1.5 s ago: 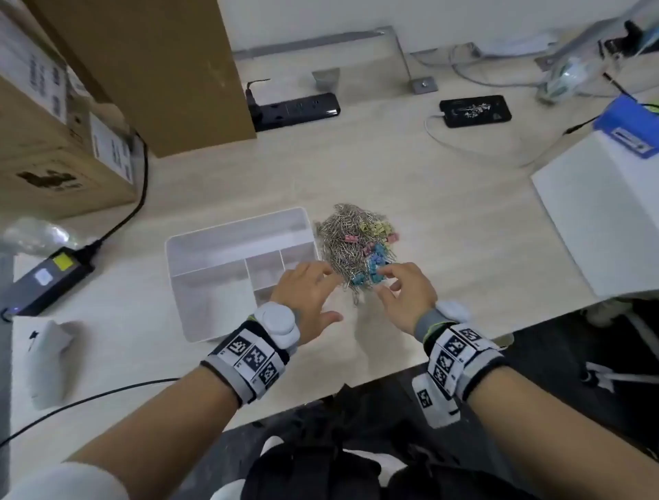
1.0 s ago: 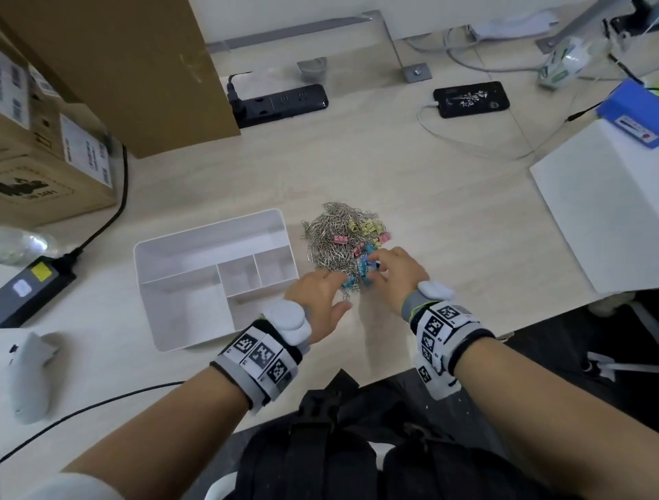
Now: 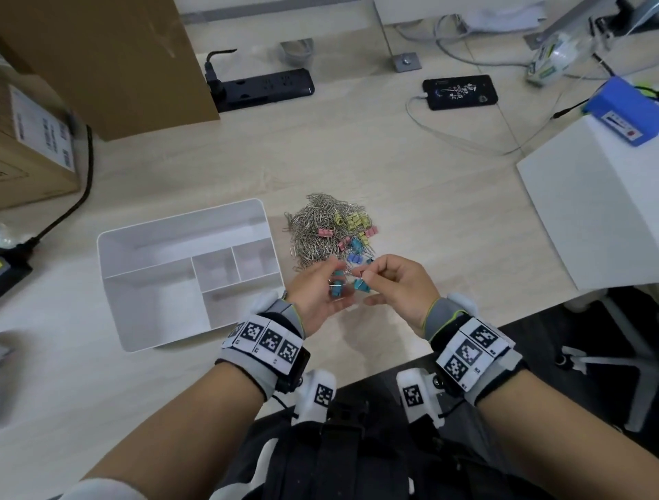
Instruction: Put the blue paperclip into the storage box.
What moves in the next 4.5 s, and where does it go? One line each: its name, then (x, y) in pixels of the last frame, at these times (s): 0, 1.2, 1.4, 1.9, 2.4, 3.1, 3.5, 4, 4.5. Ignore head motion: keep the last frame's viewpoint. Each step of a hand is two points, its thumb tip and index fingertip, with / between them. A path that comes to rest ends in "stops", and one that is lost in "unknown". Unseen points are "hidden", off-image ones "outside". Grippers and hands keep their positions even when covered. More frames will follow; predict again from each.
bunch of teal binder clips: (340, 288) (329, 292) (325, 292) (334, 282) (324, 290) (318, 258) (221, 283) (195, 281) (154, 237)
left hand: (339, 259)/(351, 268) (328, 251)/(347, 275) (331, 256)/(339, 269) (338, 245)/(348, 263) (337, 249)/(335, 274) (320, 219)/(332, 235) (205, 251)/(215, 268) (151, 260)/(180, 265) (151, 234)/(154, 231)
right hand: (363, 276)/(365, 280) (343, 272)/(341, 272) (379, 250)/(386, 243) (375, 258)/(374, 260) (353, 250)/(352, 235) (347, 234)/(341, 229) (249, 263)/(247, 263) (262, 280)/(259, 277) (262, 294)/(264, 291)

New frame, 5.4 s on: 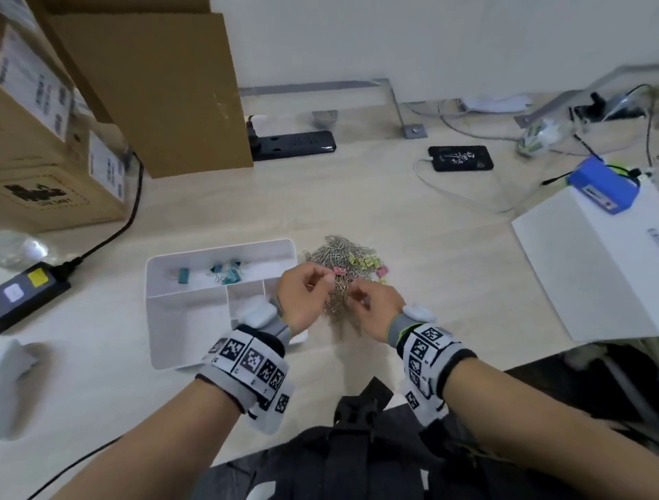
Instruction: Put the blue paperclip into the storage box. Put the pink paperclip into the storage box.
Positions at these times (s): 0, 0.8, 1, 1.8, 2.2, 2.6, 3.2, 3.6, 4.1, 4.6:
blue binder clip: hidden (365, 299) (363, 298) (259, 298) (252, 303) (244, 309) stops
pink binder clip: (339, 271) (339, 271) (339, 271) (340, 271) (340, 271) (346, 273) (356, 276) (363, 278) (359, 280) (348, 288)
left hand: (329, 275)/(334, 278) (366, 291)/(366, 287) (366, 297)/(364, 286) (266, 291)/(263, 288) (258, 277)/(255, 270) (359, 276)/(355, 268) (368, 274)/(361, 278) (361, 269)/(362, 273) (370, 286)/(364, 267) (350, 293)/(356, 274)
right hand: (349, 300)/(344, 297) (384, 295)/(377, 289) (373, 294)/(372, 291) (323, 286)/(323, 290) (343, 282)/(344, 286) (395, 261)/(394, 264) (395, 275)/(396, 278) (378, 273)/(379, 266) (369, 278)/(362, 273) (376, 281)/(365, 277)

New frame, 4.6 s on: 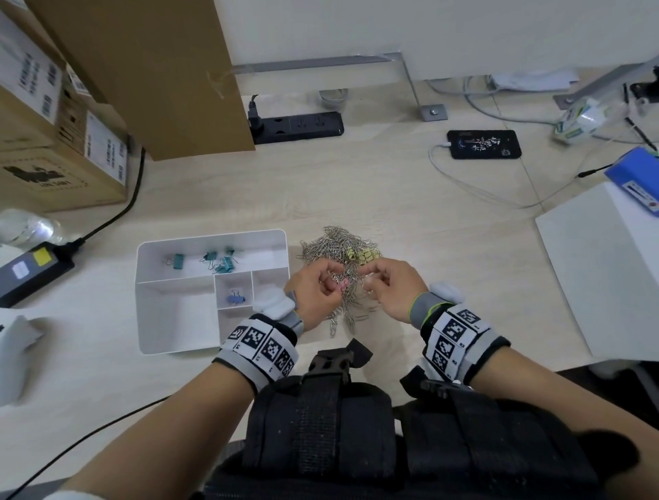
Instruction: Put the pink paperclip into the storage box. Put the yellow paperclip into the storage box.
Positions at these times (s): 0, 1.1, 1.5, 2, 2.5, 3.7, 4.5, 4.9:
pink binder clip: (342, 283) (328, 278) (324, 293) (310, 304) hidden (185, 303) hidden hidden
left hand: (339, 290)/(346, 271) (324, 275)/(320, 252) (321, 293)/(323, 261) (301, 293)/(307, 298) (275, 299)/(280, 310) (162, 291)/(173, 290) (290, 275)/(292, 271) (306, 277)/(308, 275)
right hand: (369, 278)/(357, 273) (323, 279)/(325, 291) (325, 281)/(320, 280) (306, 278)/(300, 278) (288, 286)/(281, 290) (218, 301)/(212, 303) (358, 278)/(355, 271) (331, 268)/(332, 267)

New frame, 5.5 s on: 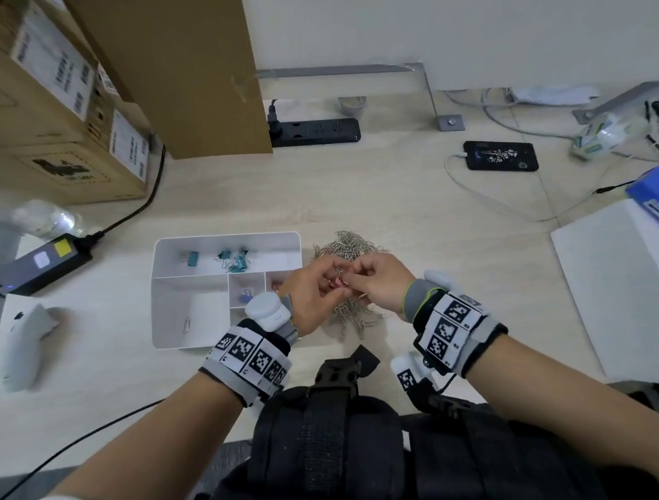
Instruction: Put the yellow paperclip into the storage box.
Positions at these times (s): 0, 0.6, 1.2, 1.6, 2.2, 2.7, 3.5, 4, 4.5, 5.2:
pink binder clip: (338, 280) (334, 283) (338, 290) (335, 284) (329, 283) (302, 290) (259, 302) (280, 294) stops
left hand: (351, 292)/(352, 263) (326, 287)/(327, 286) (336, 297)/(343, 304) (327, 282)/(334, 275) (319, 281)/(330, 278) (250, 269)/(256, 269) (254, 308)/(253, 307) (212, 283)/(215, 283) (318, 278)/(321, 280) (330, 287)/(334, 291)
right hand: (342, 276)/(347, 283) (340, 281)/(339, 280) (342, 275)/(339, 274) (342, 284)/(340, 286) (334, 277)/(334, 282) (332, 308)/(328, 312) (258, 300)/(257, 301) (285, 297)/(282, 303) (392, 260)/(393, 255) (389, 264)/(392, 272)

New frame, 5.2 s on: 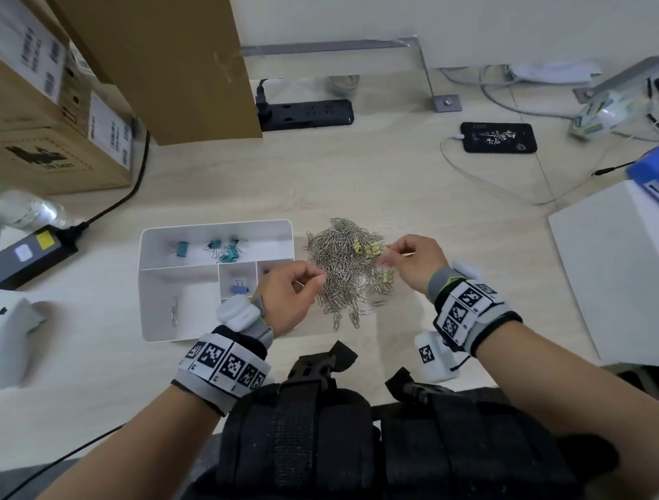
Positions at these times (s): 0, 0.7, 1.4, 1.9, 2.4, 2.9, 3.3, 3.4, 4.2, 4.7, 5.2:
pink binder clip: (383, 259) (344, 275) (333, 281) (323, 284) (326, 297) (324, 296) (314, 290) (315, 291) (320, 300) hidden hidden
yellow binder clip: (378, 250) (364, 261) (350, 272) (373, 293) (365, 310) (361, 307) (358, 304) (358, 305) hidden hidden (358, 295)
left hand: (324, 275)/(328, 279) (355, 280)/(347, 270) (345, 285)/(339, 267) (337, 298)/(328, 270) (343, 308)/(334, 277) (332, 304)/(330, 297) (333, 294)/(324, 260) (331, 293)/(326, 256) (325, 312)/(333, 286) (329, 284)/(322, 295) (325, 296)/(322, 297)
right hand: (384, 251)/(387, 258) (347, 267)/(349, 275) (351, 266)/(344, 269) (343, 267)/(356, 278) (332, 293)/(336, 287) (336, 292)/(329, 287) (331, 284)/(328, 278) (327, 283)/(327, 278) (324, 312)/(319, 286) (325, 298)/(323, 272) (327, 279)/(330, 271)

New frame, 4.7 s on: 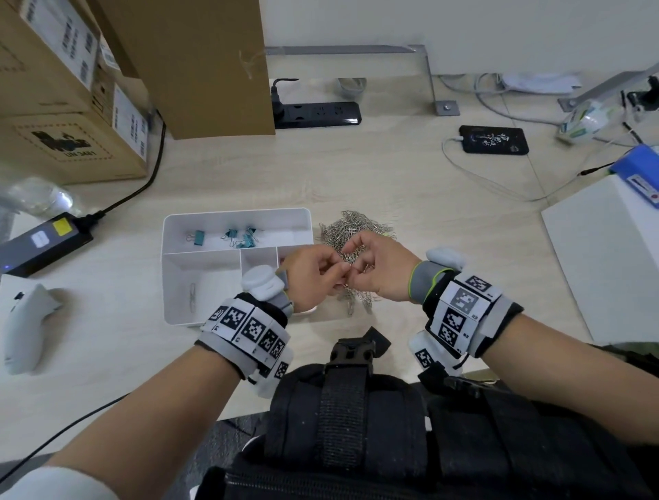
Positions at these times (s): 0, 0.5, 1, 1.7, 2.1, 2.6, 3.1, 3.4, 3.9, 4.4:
yellow binder clip: hidden (376, 277) (365, 273) (352, 276) (337, 280) (336, 276) (335, 273) (335, 272) (318, 275) (266, 298)
left hand: (351, 264)/(345, 274) (348, 275)/(345, 276) (341, 266)/(331, 263) (333, 268)/(337, 282) (311, 268)/(317, 281) (225, 261)/(237, 268) (232, 263)/(221, 250) (296, 262)/(293, 246) (315, 277)/(312, 255) (266, 299)/(268, 290)
right hand: (347, 278)/(344, 254) (349, 260)/(353, 252) (341, 260)/(335, 252) (329, 254)/(323, 252) (317, 253)/(314, 253) (309, 267)/(307, 273) (255, 263)/(256, 273) (327, 244)/(323, 253) (322, 269)/(319, 257) (294, 279)/(296, 272)

